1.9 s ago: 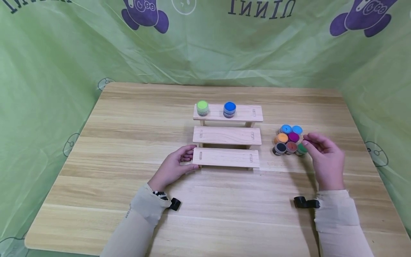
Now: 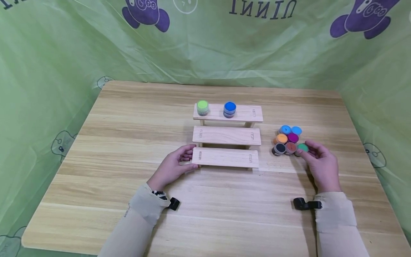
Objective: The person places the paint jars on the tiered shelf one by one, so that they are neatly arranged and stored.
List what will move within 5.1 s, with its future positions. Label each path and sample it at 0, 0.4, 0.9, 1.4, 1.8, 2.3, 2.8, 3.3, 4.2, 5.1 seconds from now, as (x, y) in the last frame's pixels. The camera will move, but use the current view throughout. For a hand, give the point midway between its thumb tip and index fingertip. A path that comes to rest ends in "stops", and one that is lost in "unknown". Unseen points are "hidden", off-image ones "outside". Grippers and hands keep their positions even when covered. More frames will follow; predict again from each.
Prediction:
paint jar with dark green lid: (302, 149) (302, 149) (303, 149) (305, 149) (306, 149) (307, 149) (308, 149) (309, 148) (306, 146) (293, 142)
right hand: (304, 146) (303, 147) (303, 146) (306, 146) (308, 146) (309, 145) (309, 145) (313, 145) (311, 143) (296, 141)

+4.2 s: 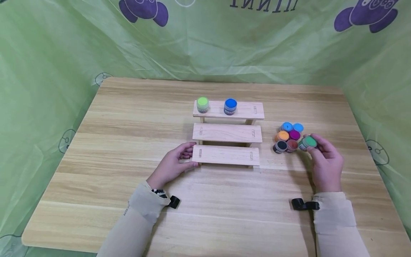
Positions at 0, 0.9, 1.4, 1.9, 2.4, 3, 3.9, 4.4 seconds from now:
paint jar with dark green lid: (308, 143) (295, 140) (278, 136) (270, 128) (265, 120) (260, 112) (255, 106) (255, 106)
right hand: (313, 141) (298, 138) (281, 134) (272, 126) (267, 117) (262, 109) (258, 102) (258, 102)

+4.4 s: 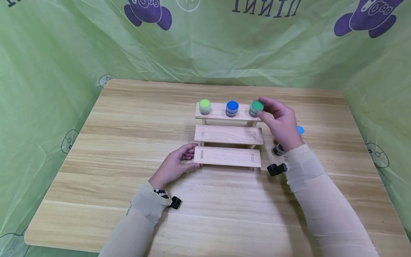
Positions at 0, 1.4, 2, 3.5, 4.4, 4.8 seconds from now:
right hand: (259, 104) (281, 119) (291, 122) (296, 137) (299, 140) (298, 143)

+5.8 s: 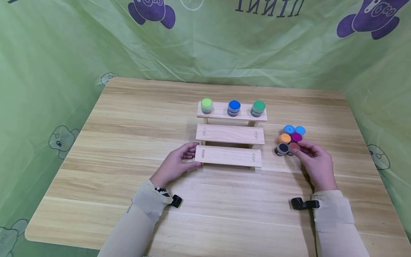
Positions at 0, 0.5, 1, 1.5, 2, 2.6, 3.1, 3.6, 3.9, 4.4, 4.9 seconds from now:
paint jar with reddish-brown lid: (293, 148) (294, 148) (294, 148) (294, 148) (295, 148) (297, 148) (298, 148) (294, 145) (288, 145) (283, 145) (280, 144)
right hand: (296, 146) (295, 147) (295, 146) (295, 147) (297, 147) (298, 146) (299, 145) (295, 143) (290, 143) (285, 142) (282, 141)

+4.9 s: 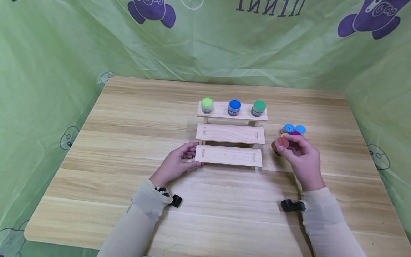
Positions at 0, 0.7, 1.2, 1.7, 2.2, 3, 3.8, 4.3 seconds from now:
paint jar with reddish-brown lid: (280, 144) (274, 143) (272, 143) (266, 141) (261, 140) (253, 138) (244, 138) (237, 137)
right hand: (283, 141) (276, 140) (274, 139) (267, 139) (263, 139) (254, 136) (244, 137) (237, 135)

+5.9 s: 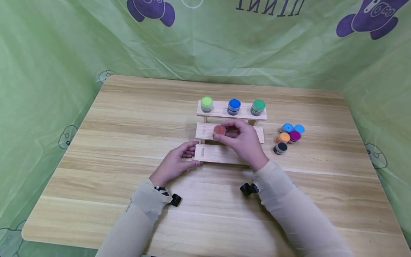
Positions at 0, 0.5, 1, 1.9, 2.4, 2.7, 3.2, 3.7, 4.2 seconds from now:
paint jar with reddish-brown lid: (219, 131) (214, 131) (209, 130) stops
right hand: (219, 130) (213, 130) (208, 130) (205, 131) (205, 130) (205, 132) (213, 136) (217, 140) (226, 139)

